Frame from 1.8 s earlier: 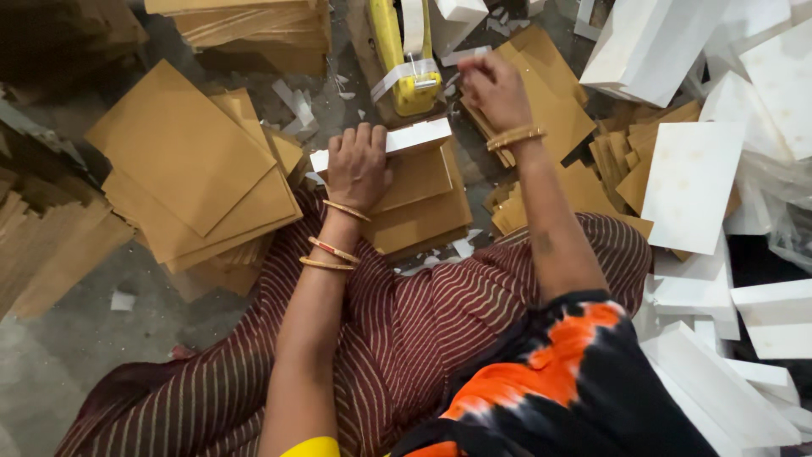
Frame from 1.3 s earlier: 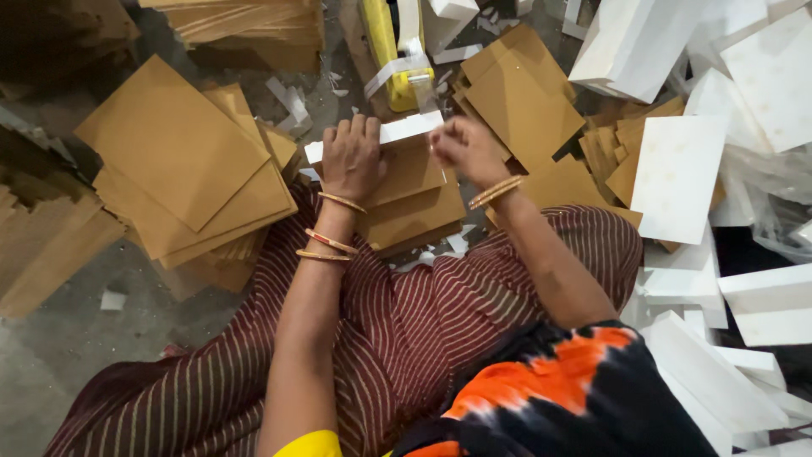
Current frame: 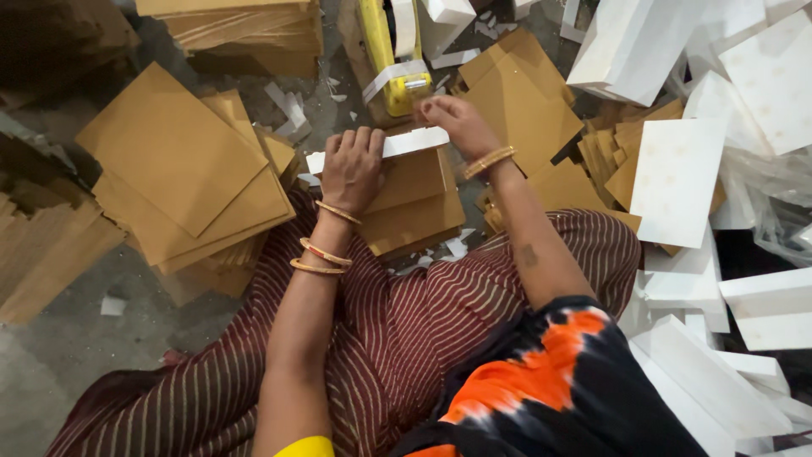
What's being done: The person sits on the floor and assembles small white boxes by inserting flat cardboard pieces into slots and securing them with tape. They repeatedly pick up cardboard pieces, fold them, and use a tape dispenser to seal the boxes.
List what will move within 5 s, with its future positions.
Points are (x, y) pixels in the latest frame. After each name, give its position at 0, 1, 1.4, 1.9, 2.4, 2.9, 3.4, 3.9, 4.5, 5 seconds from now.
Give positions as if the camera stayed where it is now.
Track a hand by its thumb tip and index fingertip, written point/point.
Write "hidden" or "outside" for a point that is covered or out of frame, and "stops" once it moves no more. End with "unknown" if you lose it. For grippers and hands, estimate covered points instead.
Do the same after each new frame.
white foam corner piece lined with cardboard: (388, 165) (397, 181) (424, 156) (429, 155) (454, 141) (455, 140) (452, 139) (447, 154) (439, 154) (441, 158)
left hand: (384, 160)/(380, 136) (394, 176)/(394, 155) (364, 153)/(377, 132) (370, 157)/(376, 136) (395, 134)/(397, 115) (412, 142)/(397, 122) (394, 144)/(392, 117) (391, 153)/(391, 132) (395, 166)/(378, 150) (390, 165)/(378, 146)
right hand: (427, 109)/(416, 111) (441, 132)/(442, 120) (483, 144)/(472, 117) (407, 60)/(410, 64) (413, 152)/(409, 150) (415, 158)/(415, 154) (404, 96)/(421, 109) (399, 119)/(407, 115) (403, 128)/(412, 119) (431, 169)/(429, 127)

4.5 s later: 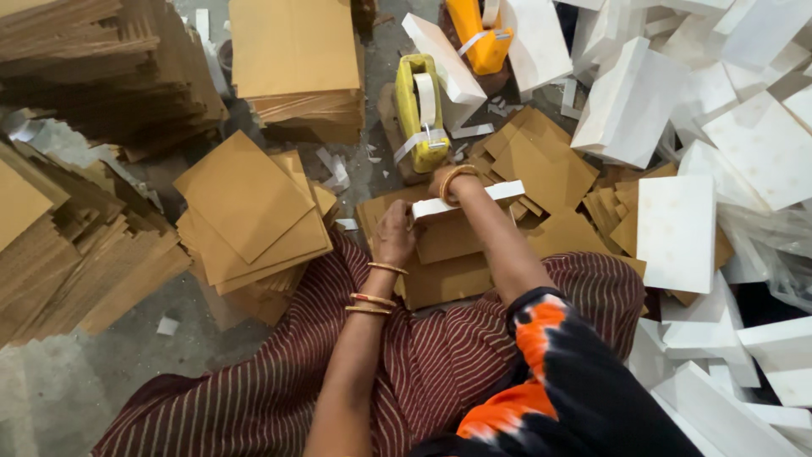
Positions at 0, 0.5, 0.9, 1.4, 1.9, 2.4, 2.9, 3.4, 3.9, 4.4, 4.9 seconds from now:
white foam corner piece lined with cardboard: (462, 216) (463, 217) (464, 214) (462, 215) (459, 191) (413, 219) stops
left hand: (423, 223)/(409, 209) (419, 223)/(409, 207) (442, 219)/(428, 181) (432, 219)/(402, 181) (424, 196)/(416, 170) (418, 210)/(419, 187) (417, 214)/(416, 189) (419, 212)/(417, 189) stops
right hand: (432, 195)/(440, 189) (454, 226)/(453, 191) (462, 219)/(456, 190) (471, 213)/(462, 184) (467, 213)/(468, 209) (469, 228)/(479, 222) (465, 165)/(462, 167) (436, 138)/(437, 146) (452, 208)/(452, 213) (455, 210)/(468, 201) (445, 171)/(449, 183)

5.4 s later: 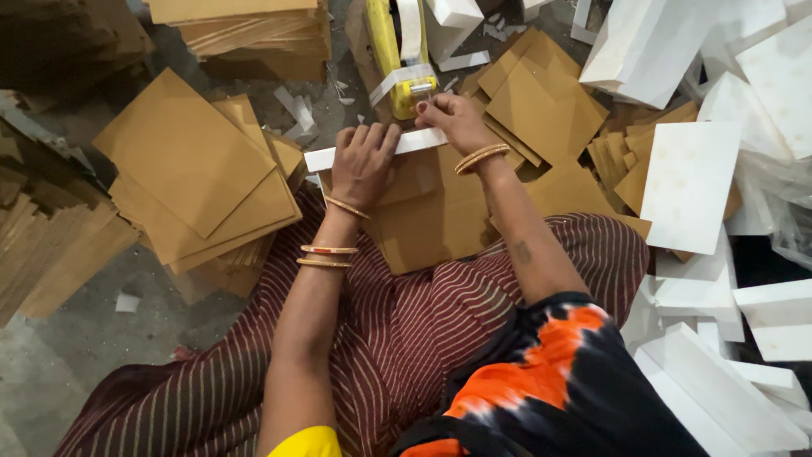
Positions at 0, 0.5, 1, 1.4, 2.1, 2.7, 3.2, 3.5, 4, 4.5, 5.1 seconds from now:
white foam corner piece lined with cardboard: (386, 163) (390, 185) (392, 188) (391, 184) (429, 173) (456, 153) (459, 152) (458, 151) (454, 150) (452, 168) (445, 176)
left hand: (393, 156)/(396, 130) (400, 184)/(406, 160) (394, 178)/(402, 156) (394, 177)/(402, 154) (374, 171)/(378, 147) (403, 149)/(406, 128) (425, 140)/(411, 128) (426, 149)/(404, 131) (413, 156)/(403, 125) (403, 178)/(387, 161) (415, 188)/(403, 154)
right hand: (422, 105)/(420, 117) (426, 143)/(423, 142) (460, 136)/(459, 130) (448, 171)/(444, 146) (464, 78)/(458, 73) (421, 160)/(417, 158) (420, 164)/(416, 166) (433, 172)/(442, 171) (408, 101)/(415, 115) (402, 142)/(407, 138) (407, 143)/(405, 144)

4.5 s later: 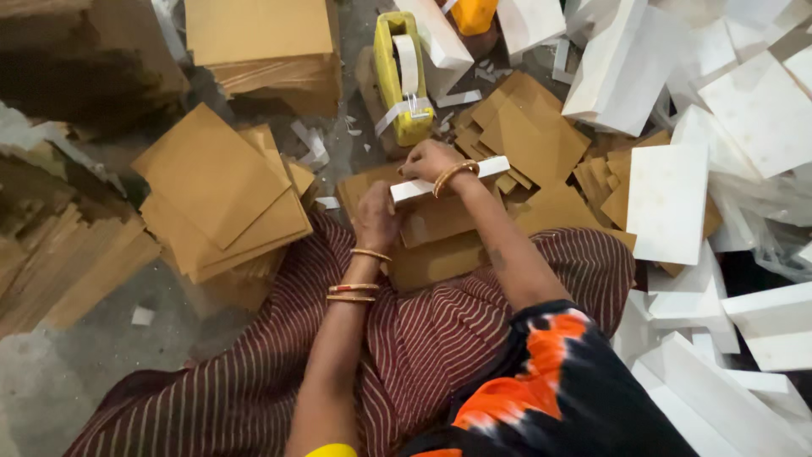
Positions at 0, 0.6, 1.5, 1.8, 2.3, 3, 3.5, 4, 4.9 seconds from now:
white foam corner piece lined with cardboard: (449, 196) (443, 203) (438, 203) (505, 124) hidden hidden hidden hidden hidden
white L-shaped foam piece: (617, 66) (617, 66) (617, 66) (617, 66) (617, 66) (616, 95) (519, 134) (403, 225) (406, 220)
brown cardboard sheet: (429, 256) (429, 256) (429, 256) (429, 256) (429, 256) (429, 256) (419, 211) (411, 180) (407, 179)
left hand: (405, 205)/(390, 190) (416, 213)/(405, 183) (398, 215)/(387, 187) (393, 212)/(378, 194) (403, 233)/(390, 198) (402, 232)/(383, 195) (376, 209)/(361, 184) (377, 185)/(365, 180) (399, 216)/(397, 179)
right hand: (404, 173)/(408, 170) (408, 174)/(407, 176) (483, 188)/(474, 165) (541, 164)/(547, 156) (326, 357)/(294, 300) (602, 87)/(611, 79) (497, 189)/(508, 157) (443, 249)/(428, 227) (432, 202)/(439, 138)

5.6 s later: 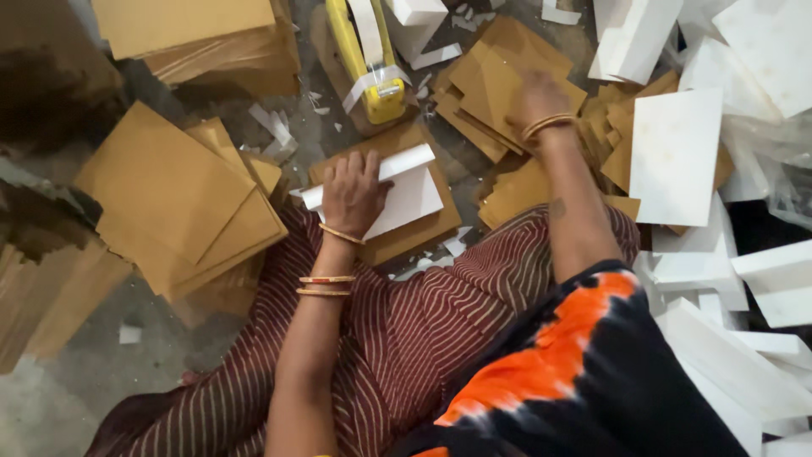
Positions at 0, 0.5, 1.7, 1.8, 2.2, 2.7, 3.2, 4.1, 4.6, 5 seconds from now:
white L-shaped foam piece: (387, 188) (380, 197) (395, 184) (396, 181) (393, 183) (401, 187) (400, 189) (338, 242) (380, 166) (376, 169)
brown creased cardboard sheet: (513, 86) (513, 86) (513, 86) (513, 86) (504, 88) (502, 109) (499, 80) (396, 191) (403, 199) (400, 197)
left hand: (392, 187)/(375, 157) (388, 184)/(371, 155) (391, 184)/(372, 162) (395, 184)/(375, 161) (392, 184)/(374, 164) (395, 186)/(375, 165) (397, 188)/(377, 167) (370, 166)/(371, 151) (399, 184)/(364, 152) (382, 178)/(360, 161)
right hand: (510, 119)/(531, 77) (515, 128)/(536, 65) (521, 116)/(551, 59) (520, 116)/(547, 62) (519, 118)/(544, 66) (522, 102)/(541, 65) (502, 120)/(496, 108) (425, 217)/(399, 198) (399, 224)/(386, 198) (461, 155)/(457, 143)

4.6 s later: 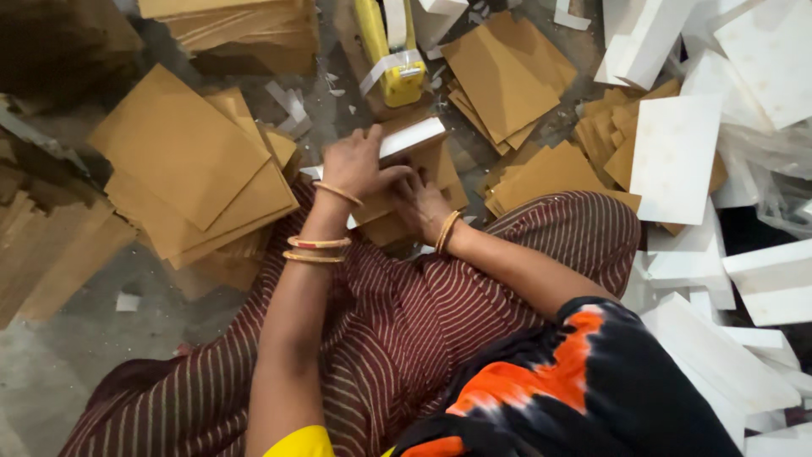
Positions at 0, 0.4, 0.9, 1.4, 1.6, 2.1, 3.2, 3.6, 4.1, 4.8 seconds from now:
white L-shaped foam piece: (391, 147) (387, 147) (382, 152) (387, 135) (396, 135) (394, 129) (386, 148) (387, 131) (394, 131) (393, 130)
brown cardboard sheet: (398, 123) (396, 124) (394, 125) (385, 120) (393, 119) (392, 115) (383, 133) (385, 118) (404, 110) (402, 110)
brown creased cardboard sheet: (409, 184) (407, 180) (398, 188) (396, 172) (403, 172) (400, 169) (393, 182) (391, 170) (409, 165) (408, 165)
left hand: (405, 170)/(372, 136) (388, 163)/(369, 145) (377, 169)/(375, 138) (352, 164)/(332, 131) (368, 161)/(334, 128) (355, 156)/(336, 134) (338, 179)/(316, 153) (332, 157)/(329, 135) (374, 145)/(374, 121) (373, 150)/(374, 122)
right hand: (400, 212)/(388, 185) (466, 147)/(462, 135) (411, 161)/(419, 114) (421, 150)/(436, 115) (429, 152)/(439, 117) (424, 147)/(437, 116) (425, 158)/(436, 130) (438, 145)/(439, 106) (473, 121)/(461, 93) (496, 119)/(502, 74)

